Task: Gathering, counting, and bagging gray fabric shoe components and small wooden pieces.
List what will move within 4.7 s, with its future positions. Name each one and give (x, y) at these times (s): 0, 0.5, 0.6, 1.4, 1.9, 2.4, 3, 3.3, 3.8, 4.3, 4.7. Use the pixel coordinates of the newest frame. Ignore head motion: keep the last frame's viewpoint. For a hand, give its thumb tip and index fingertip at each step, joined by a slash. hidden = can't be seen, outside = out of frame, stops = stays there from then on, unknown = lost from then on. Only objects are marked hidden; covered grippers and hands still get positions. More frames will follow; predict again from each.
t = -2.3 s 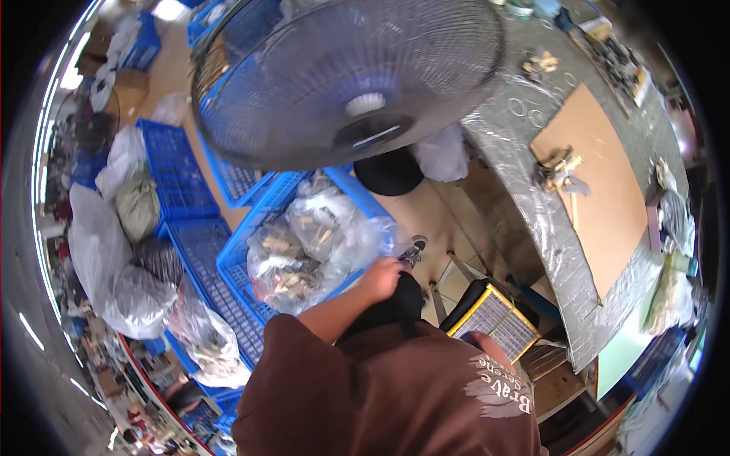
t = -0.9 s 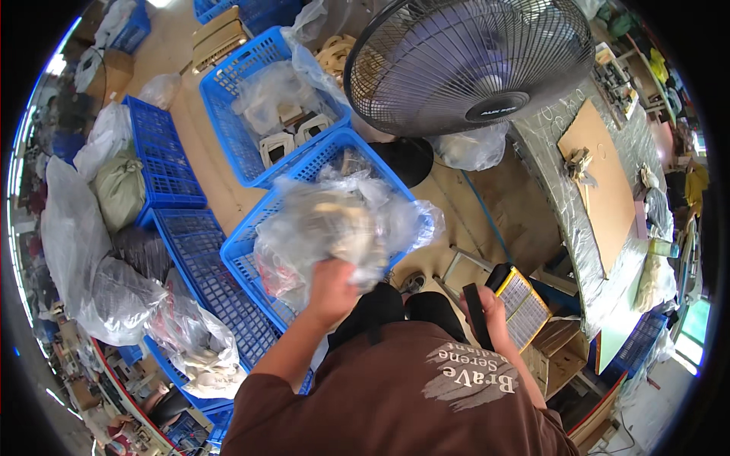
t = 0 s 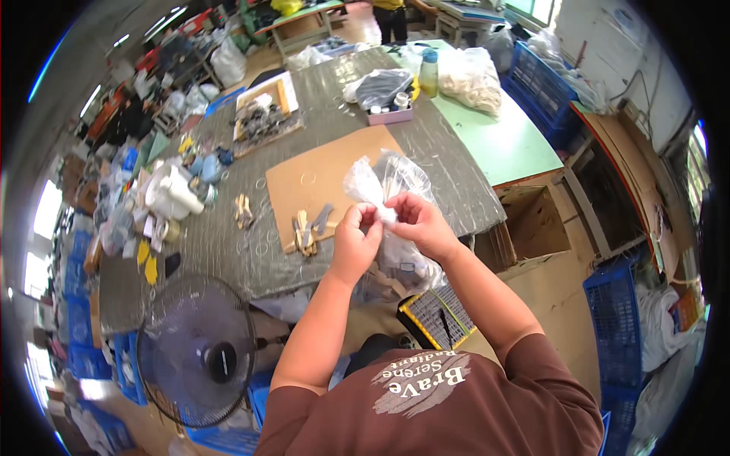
clear bag of pieces with blue label: (405, 251) (400, 245) (397, 238) (401, 227) (383, 200) (367, 175) stops
smaller clear bag of pieces: (403, 188) (415, 196) (417, 198) (431, 207) (437, 169) (432, 168) stops
small stack of gray and tan strips: (323, 218) (323, 218) (323, 218) (323, 218) (323, 218) (323, 218) (330, 222) (329, 226) (355, 232) (362, 233) (367, 231)
left hand: (379, 224)/(376, 212) (409, 192)/(410, 181) (405, 183)/(406, 173) (403, 194)/(392, 171) (369, 167)/(377, 165) (314, 215)/(309, 216) (331, 237)/(327, 237) (333, 237)/(329, 237) (356, 243)/(359, 240) (359, 238)/(361, 237) (365, 238)/(368, 237)
right hand: (390, 229)/(388, 210) (412, 187)/(424, 176) (409, 186)/(423, 173) (414, 186)/(411, 170) (457, 166)/(460, 163) (449, 193)/(469, 179) (355, 246)/(356, 243) (355, 240)/(355, 240) (354, 229)/(345, 230) (378, 226)/(370, 225) (388, 225)/(370, 224)

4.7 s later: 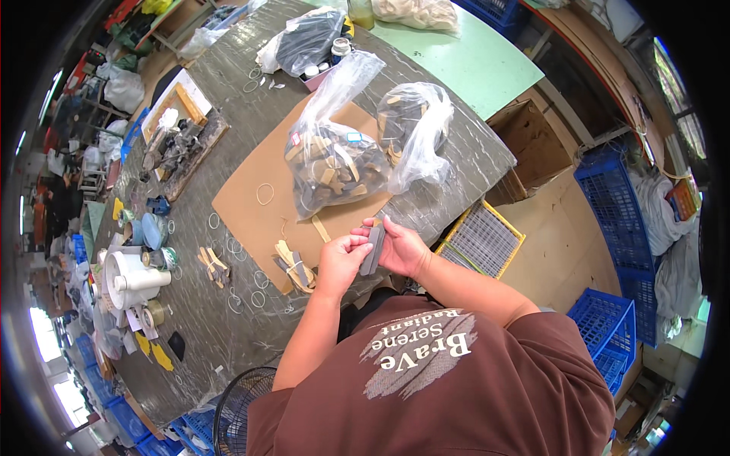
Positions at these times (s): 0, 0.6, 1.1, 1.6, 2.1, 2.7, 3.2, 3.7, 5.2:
small stack of gray and tan strips: (373, 246) (376, 245) (388, 232) (384, 229) (382, 235) (377, 234) (375, 242) (381, 239) (383, 234)
left hand: (369, 246)/(370, 242) (370, 243)/(370, 244) (370, 246)/(372, 247) (379, 247)/(372, 232) (371, 252)/(365, 241) (350, 245)/(360, 250) (359, 247)/(369, 253) (370, 249)/(377, 257) (380, 248)/(385, 254)
right hand: (386, 216)/(365, 223) (379, 230)/(367, 221) (394, 214)/(384, 204) (401, 208)/(376, 203) (395, 213)/(378, 209) (393, 215)/(385, 216) (379, 231)/(376, 224) (380, 230)/(390, 224) (385, 234)/(386, 225)

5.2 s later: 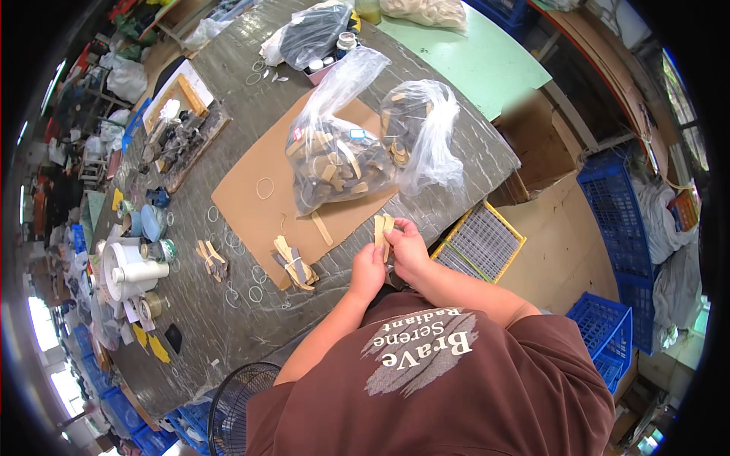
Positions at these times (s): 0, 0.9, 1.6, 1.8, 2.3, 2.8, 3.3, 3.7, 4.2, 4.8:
smaller clear bag of pieces: (421, 129) (421, 129) (421, 129) (421, 132) (437, 124) (443, 124) (439, 121) (438, 119) (452, 107) (459, 139)
small stack of gray and tan strips: (383, 233) (398, 235) (408, 217) (450, 189) (537, 156) (561, 164) (570, 148) (531, 116) (528, 82) (541, 106)
single tan and gray strip: (322, 228) (334, 228) (369, 227) (357, 209) (359, 202) (394, 155) (422, 173) (460, 164) (539, 150) (472, 147)
left hand: (380, 246)/(384, 252) (331, 241)/(328, 241) (354, 227)/(357, 228) (342, 210)/(345, 212) (352, 207)/(353, 199) (386, 180)/(388, 175) (410, 190)/(411, 190) (473, 204)/(476, 200) (493, 138)/(498, 132) (448, 147)/(447, 143)
right hand: (385, 232)/(387, 223) (394, 214)/(387, 228) (390, 227)/(393, 227) (427, 187)/(433, 189) (525, 145)/(514, 138) (554, 157)/(549, 154) (557, 145)/(548, 135) (522, 122)/(522, 105) (506, 81)/(503, 87) (515, 102)/(518, 104)

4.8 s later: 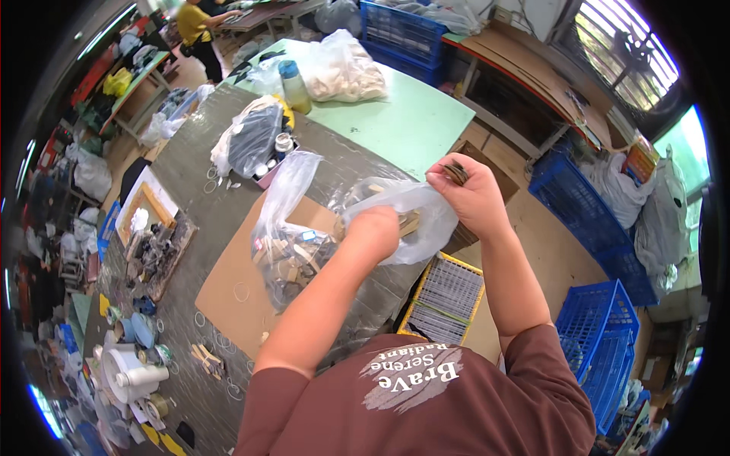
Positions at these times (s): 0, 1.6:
clear bag of pieces with blue label: (292, 253) (305, 244)
smaller clear bag of pieces: (397, 217) (410, 190)
small stack of gray and tan strips: (455, 172) (335, 149)
banded bundle of tan and gray strips: (265, 337) (209, 339)
left hand: (389, 226)/(388, 222) (220, 343)/(204, 347)
right hand: (431, 177)/(435, 177) (316, 168)/(333, 146)

